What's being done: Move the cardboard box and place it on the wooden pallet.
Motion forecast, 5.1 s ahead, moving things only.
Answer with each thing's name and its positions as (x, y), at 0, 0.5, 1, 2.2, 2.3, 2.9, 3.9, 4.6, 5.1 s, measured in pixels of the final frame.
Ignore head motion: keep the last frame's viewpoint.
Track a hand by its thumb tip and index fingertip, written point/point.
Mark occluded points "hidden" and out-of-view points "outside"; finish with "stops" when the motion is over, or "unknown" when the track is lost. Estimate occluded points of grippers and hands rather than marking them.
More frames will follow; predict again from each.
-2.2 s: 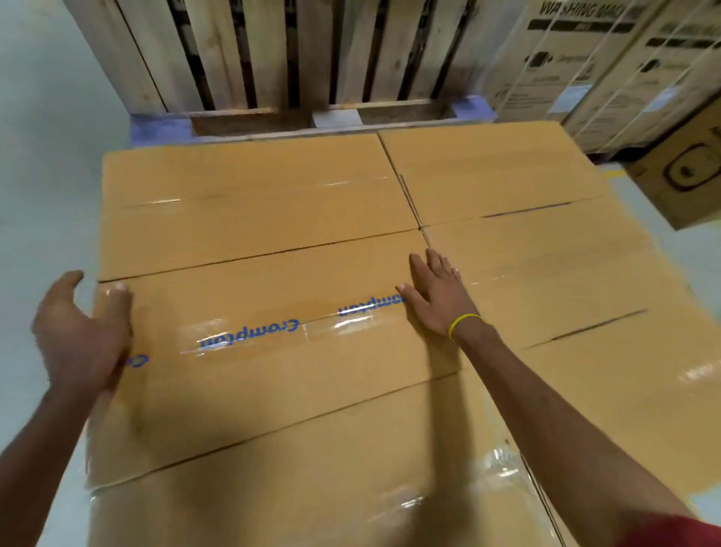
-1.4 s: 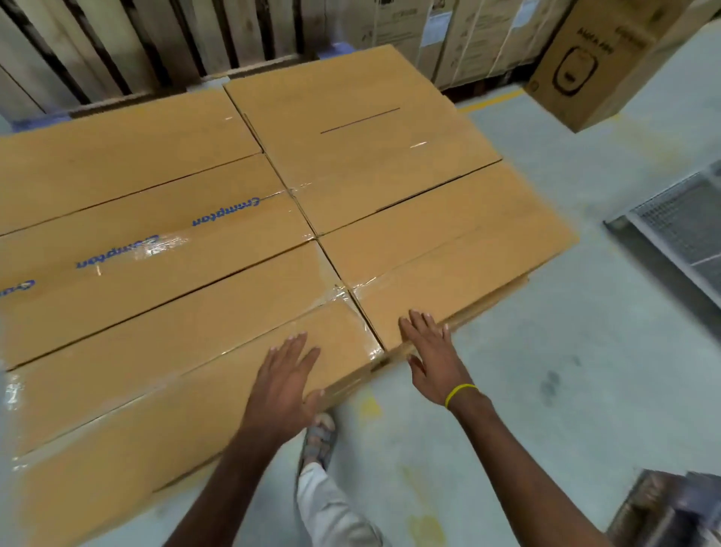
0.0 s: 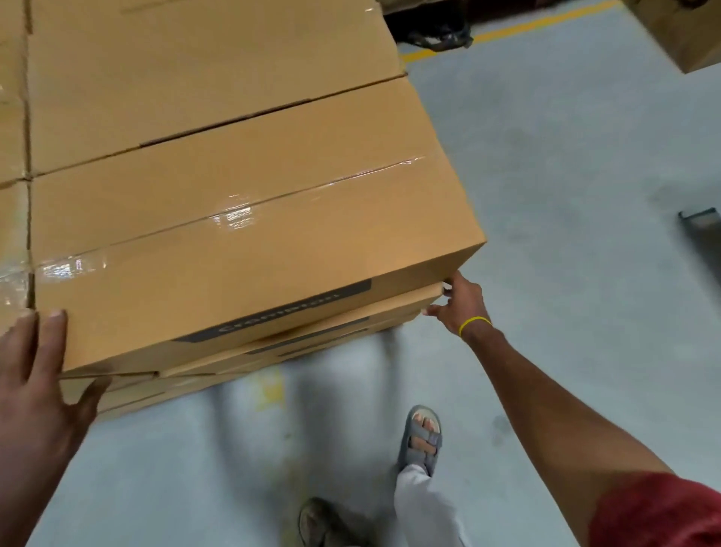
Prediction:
plain brown cardboard box with clear tape: (248, 220) (254, 216) (261, 217) (307, 203) (303, 204) (307, 206) (263, 233) (259, 245) (259, 245)
plain brown cardboard box with clear tape: (214, 62) (214, 62) (214, 62) (214, 62) (214, 62) (214, 62) (214, 62) (203, 52) (219, 50)
right hand: (425, 315)/(438, 277) (422, 311)/(439, 291) (422, 309)/(438, 284) (416, 308)/(430, 257) (415, 305)/(433, 261) (321, 75)/(344, 54) (463, 198)/(425, 218) (389, 44)/(390, 60) (397, 61)/(387, 61)

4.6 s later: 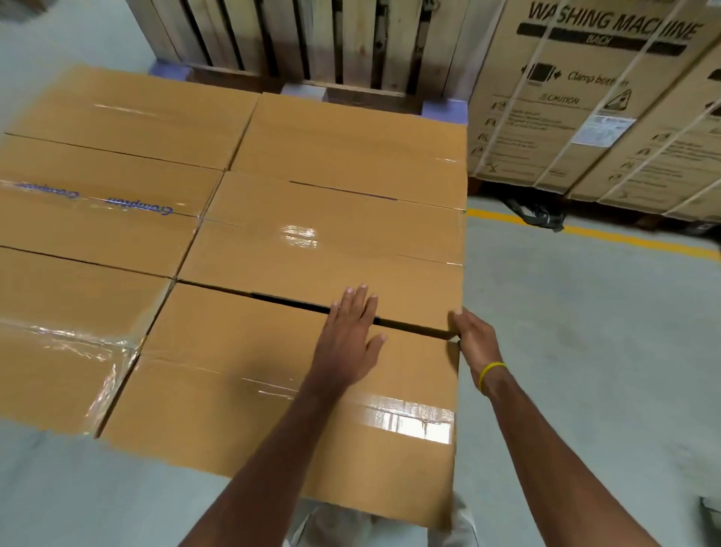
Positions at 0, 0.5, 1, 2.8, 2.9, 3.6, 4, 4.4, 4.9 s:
plain brown cardboard box with clear tape: (287, 389) (287, 389) (287, 389) hidden hidden hidden (289, 385) (313, 379) (313, 377)
left hand: (382, 335)/(370, 300) (385, 340)/(370, 320) (341, 235)/(321, 214) unknown
right hand: (455, 310)/(454, 308) (455, 325)/(450, 312) (466, 225)/(471, 221) unknown

